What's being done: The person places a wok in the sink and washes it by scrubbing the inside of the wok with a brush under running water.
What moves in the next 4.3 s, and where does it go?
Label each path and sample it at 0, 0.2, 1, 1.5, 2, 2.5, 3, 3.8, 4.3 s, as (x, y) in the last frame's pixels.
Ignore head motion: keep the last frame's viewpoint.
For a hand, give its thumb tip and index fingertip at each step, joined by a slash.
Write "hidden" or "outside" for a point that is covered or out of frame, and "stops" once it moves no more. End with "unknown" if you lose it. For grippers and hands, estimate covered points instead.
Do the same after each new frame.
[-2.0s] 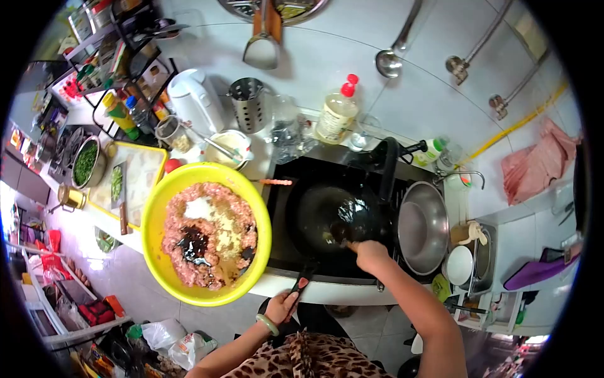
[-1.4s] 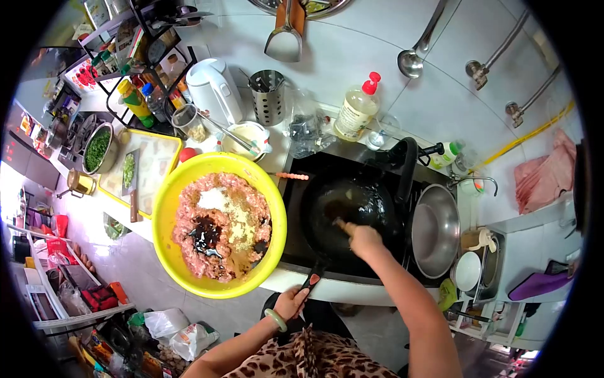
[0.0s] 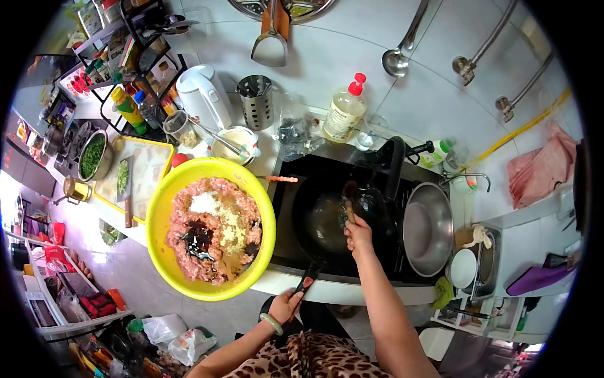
wooden-handled scrub brush: (349, 203) (316, 206) (332, 250) (319, 227) (331, 201) (359, 224) (350, 231) (338, 262) (337, 266)
left hand: (294, 279)/(293, 289) (294, 278)/(293, 289) (293, 277)/(292, 288) (293, 278)/(292, 288) (292, 277)/(290, 287) (292, 276)/(291, 287) (291, 276)/(290, 287) (290, 292)/(283, 286) (283, 294)/(272, 285)
right hand: (338, 208)/(341, 200) (312, 214)/(313, 202) (338, 246)/(335, 241) (323, 231)/(324, 216) (325, 206)/(326, 195) (356, 227)/(357, 217) (352, 238)/(350, 226) (343, 271)/(345, 253) (341, 272)/(342, 254)

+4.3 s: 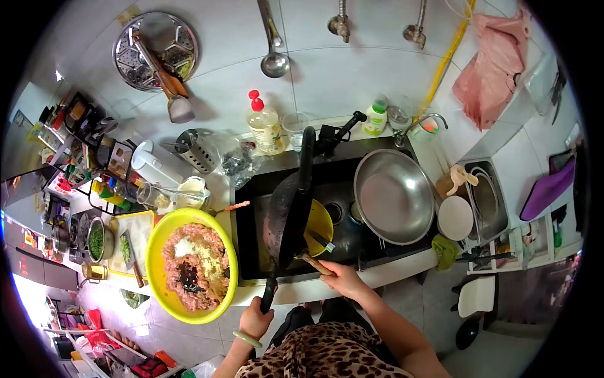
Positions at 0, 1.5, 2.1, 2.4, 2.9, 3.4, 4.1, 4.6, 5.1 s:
black wok: (287, 217) (297, 207) stops
wooden-handled scrub brush: (310, 260) (328, 154) (293, 243) (316, 229) (303, 222) (318, 222) (293, 202) (268, 220) (273, 209)
left hand: (265, 297)/(254, 293) (290, 281)/(290, 288) stops
right hand: (314, 264)/(312, 247) (349, 132)/(342, 130) (307, 241)/(295, 232) (325, 229)/(314, 220) (313, 223)/(303, 214) (326, 220)/(314, 213) (294, 207)/(293, 196) (276, 221)/(275, 212) (276, 213)/(277, 202)

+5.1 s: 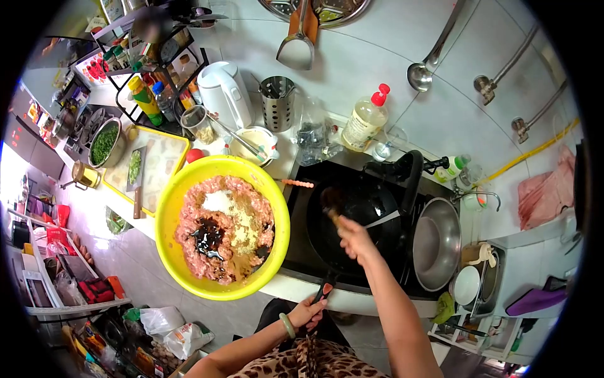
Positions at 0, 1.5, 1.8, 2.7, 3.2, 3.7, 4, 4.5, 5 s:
wooden-handled scrub brush: (333, 212) (369, 244) (369, 244) (333, 211) (321, 225) (330, 206) (330, 203) (317, 209) (371, 198)
right hand: (332, 216)/(333, 204) (419, 162)/(425, 147) (398, 196)/(403, 185) (339, 216)/(339, 204) (330, 232)/(330, 218) (331, 216)/(333, 204) (330, 212)/(332, 202) (316, 220)/(320, 210) (380, 198)/(378, 194)

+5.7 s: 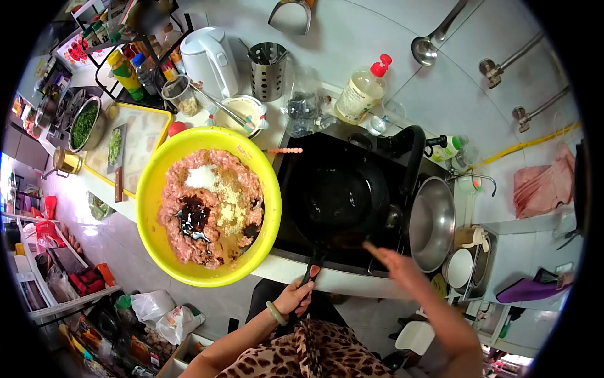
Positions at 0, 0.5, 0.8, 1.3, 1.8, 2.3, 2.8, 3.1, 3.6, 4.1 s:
wooden-handled scrub brush: (366, 246) (396, 225) (392, 226) (379, 194) (380, 210) (346, 182) (353, 194) (331, 203) (353, 191) (367, 212)
right hand: (381, 246)/(374, 234) (408, 240)/(395, 223) (406, 233)/(392, 213) (398, 198)/(382, 182) (392, 211)/(387, 202) (351, 192)/(352, 179) (361, 203)/(355, 186) (345, 212)/(336, 193) (361, 200)/(355, 186) (373, 216)/(365, 197)

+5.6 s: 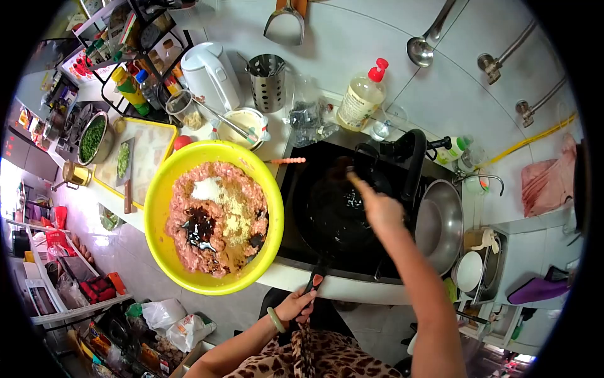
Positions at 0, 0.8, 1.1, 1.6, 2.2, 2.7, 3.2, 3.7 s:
black wok: (343, 205) (344, 206) (344, 205) (343, 206) (345, 210) (353, 217) (342, 219) (340, 229)
wooden-handled scrub brush: (350, 175) (332, 222) (368, 219) (354, 237) (351, 207) (390, 260) (384, 266) (381, 263)
left hand: (308, 277)/(302, 288) (309, 277)/(306, 288) (308, 275)/(304, 286) (308, 277)/(303, 285) (307, 281)/(301, 286) (301, 298)/(289, 292) (271, 312)/(260, 307) (276, 327)/(257, 323)
right hand: (363, 183)/(355, 167) (345, 231)/(332, 210) (375, 223)/(365, 206) (362, 244)/(350, 224) (359, 211)/(353, 196) (399, 269)/(400, 256) (393, 274)/(390, 263) (385, 269)/(386, 257)

